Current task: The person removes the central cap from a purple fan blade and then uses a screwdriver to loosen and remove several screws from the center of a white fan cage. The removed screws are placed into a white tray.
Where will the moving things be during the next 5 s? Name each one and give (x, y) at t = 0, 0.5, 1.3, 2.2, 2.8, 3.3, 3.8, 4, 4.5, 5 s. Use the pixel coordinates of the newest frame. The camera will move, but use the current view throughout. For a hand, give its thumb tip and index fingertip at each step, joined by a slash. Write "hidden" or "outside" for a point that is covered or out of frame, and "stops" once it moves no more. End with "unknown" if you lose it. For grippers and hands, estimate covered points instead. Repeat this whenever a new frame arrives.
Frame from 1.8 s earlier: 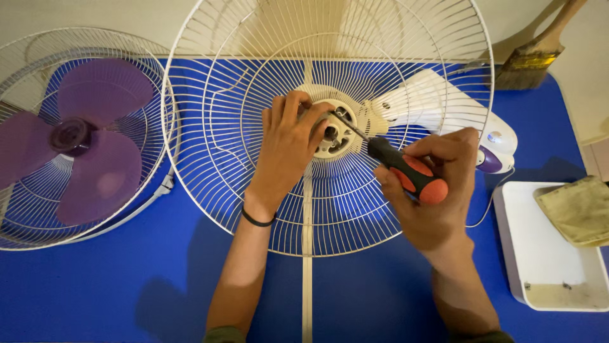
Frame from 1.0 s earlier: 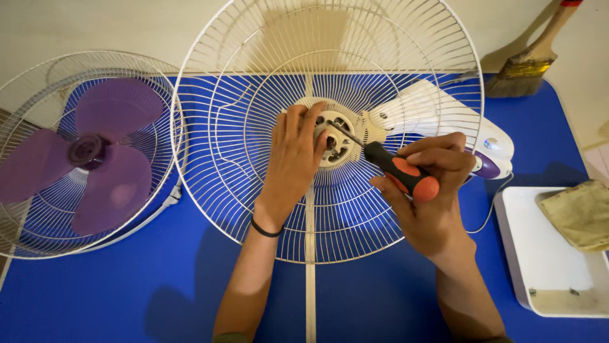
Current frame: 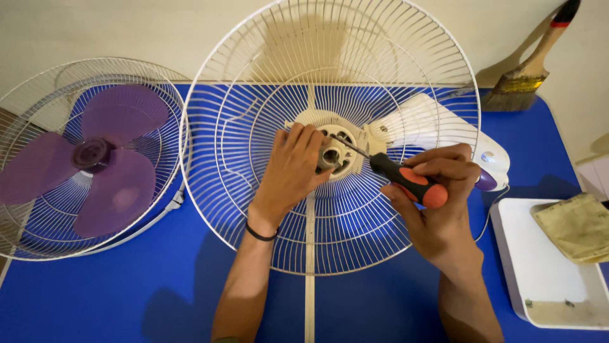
black and red screwdriver: (388, 169) (387, 172) (387, 171) (382, 171) (373, 174) (384, 173) (375, 173) (372, 174) (384, 175) (377, 175)
left hand: (333, 172)/(325, 141) (340, 180)/(329, 139) (337, 170)/(335, 130) (336, 171)/(332, 133) (337, 170)/(333, 135) (337, 171)/(334, 136) (336, 170)/(334, 131) stops
right hand: (384, 187)/(428, 164) (377, 195)/(424, 172) (386, 187)/(434, 172) (374, 190)/(424, 176) (377, 208)/(390, 180) (376, 187)/(434, 178) (381, 204)/(391, 185) (387, 208)/(383, 193) (377, 187)/(421, 179) (383, 202)/(406, 177)

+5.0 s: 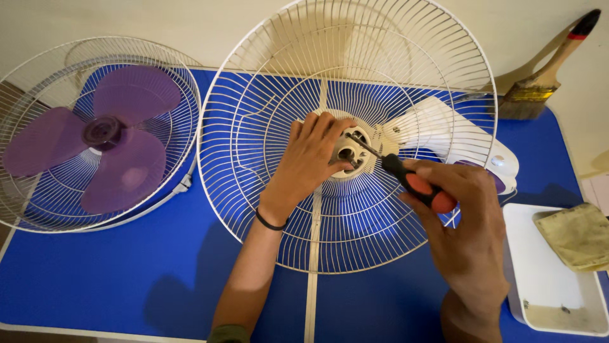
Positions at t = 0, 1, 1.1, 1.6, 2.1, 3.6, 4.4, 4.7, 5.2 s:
black and red screwdriver: (399, 171) (396, 168) (396, 168) (392, 168) (389, 172) (397, 167) (389, 170) (388, 165) (385, 166)
left hand: (353, 170)/(354, 123) (348, 169)/(357, 121) (348, 168)/(356, 120) (348, 166)/(355, 123) (350, 168)/(357, 122) (351, 167)/(360, 124) (362, 161)/(377, 145) (361, 153)/(372, 142) (358, 155)/(379, 140)
right hand: (402, 197)/(430, 173) (385, 180)/(435, 173) (387, 184)/(432, 171) (394, 191)/(413, 174) (401, 209)/(397, 205) (409, 199)/(422, 179) (394, 201)/(406, 176) (403, 199)/(440, 170) (397, 205)/(427, 179)

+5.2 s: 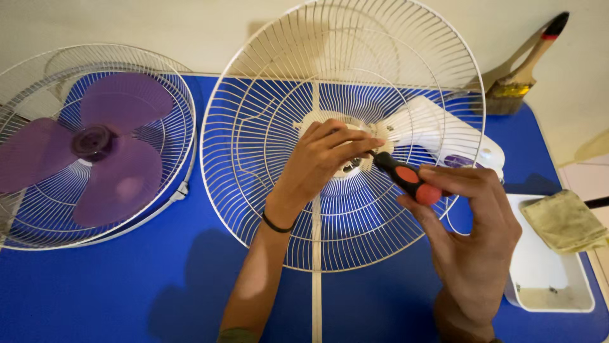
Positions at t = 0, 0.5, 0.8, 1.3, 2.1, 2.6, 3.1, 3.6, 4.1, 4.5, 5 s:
black and red screwdriver: (389, 166) (389, 163) (389, 166) (386, 170) (381, 173) (383, 169) (376, 175) (376, 173) (383, 172) (383, 174) (388, 167)
left hand: (358, 156)/(379, 140) (359, 157)/(372, 145) (359, 154)/(370, 145) (360, 159)/(369, 147) (358, 160)/(369, 151) (360, 159)/(366, 146) (358, 163)/(363, 150) (354, 161)/(364, 147) (361, 158)/(365, 144) (356, 157)/(361, 140) (359, 152)/(357, 142)
right hand: (403, 204)/(432, 176) (400, 196)/(443, 165) (407, 202)/(444, 180) (399, 215)/(436, 187) (399, 220)/(421, 191) (389, 212)/(431, 186) (389, 226)/(411, 197) (400, 217)/(407, 192) (395, 217)/(430, 181) (415, 216)/(413, 196) (404, 207)/(437, 178)

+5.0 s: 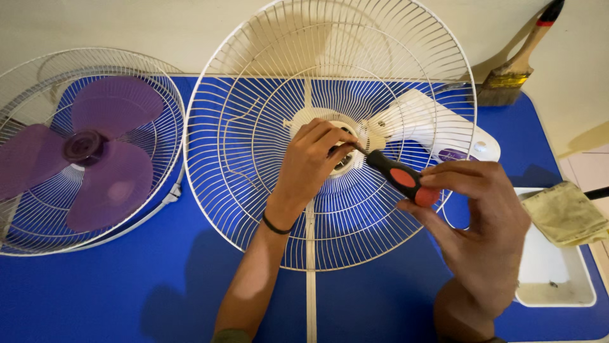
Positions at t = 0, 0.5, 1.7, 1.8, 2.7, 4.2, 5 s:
left hand: (356, 150)/(353, 140) (358, 153)/(358, 142) (367, 159)/(367, 142) (368, 160)/(371, 145) (357, 153)/(362, 140) stops
right hand: (399, 205)/(432, 175) (407, 212)/(432, 185) (411, 197)/(443, 169) (413, 201)/(445, 174) (416, 213)/(434, 176) (420, 206)/(438, 181) (413, 205)/(438, 177)

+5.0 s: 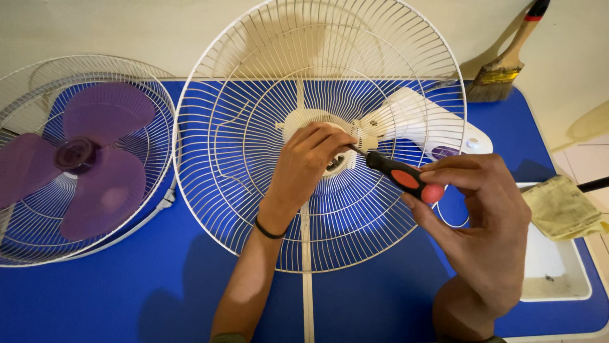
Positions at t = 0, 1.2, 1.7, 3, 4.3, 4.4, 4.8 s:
black and red screwdriver: (383, 165) (393, 160) stops
left hand: (350, 151)/(353, 137) (330, 146)/(336, 128) (325, 145)/(332, 126) (317, 146)/(331, 125) stops
right hand: (406, 202)/(430, 174) (418, 190)/(454, 164) (424, 190)/(462, 164) (418, 188)/(454, 163) (422, 188)/(462, 164) stops

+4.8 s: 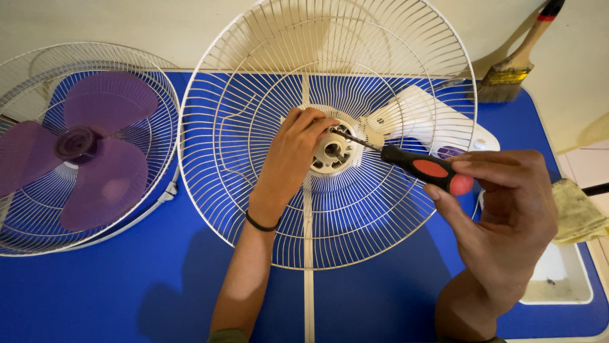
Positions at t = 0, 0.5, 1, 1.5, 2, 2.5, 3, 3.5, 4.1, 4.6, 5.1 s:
black and red screwdriver: (401, 159) (399, 158) (403, 159) (406, 161) (434, 147) (468, 119) (482, 178) (555, 235) outside (598, 325) outside
small metal screw: (331, 130) (331, 131) (330, 129) (331, 130) (339, 131) (358, 152) (425, 184) (521, 219) (605, 282) (562, 296) hidden
left hand: (323, 143)/(336, 122) (322, 142)/(336, 122) (324, 143)/(336, 122) (330, 140)/(334, 126) (333, 138)/(334, 130) (349, 156)/(352, 147) (420, 186)/(422, 176) (518, 220)/(512, 212) (600, 283)/(603, 276) (556, 297)/(558, 293) (550, 298)/(544, 298)
right hand: (428, 187)/(469, 164) (427, 187)/(469, 162) (432, 187)/(474, 164) (436, 189)/(480, 172) (486, 162)/(529, 154) (547, 98)/(546, 83) (456, 184)/(455, 163) (519, 231)/(527, 223) (593, 289)/(604, 275) (566, 308)/(569, 299) (561, 317)/(564, 316)

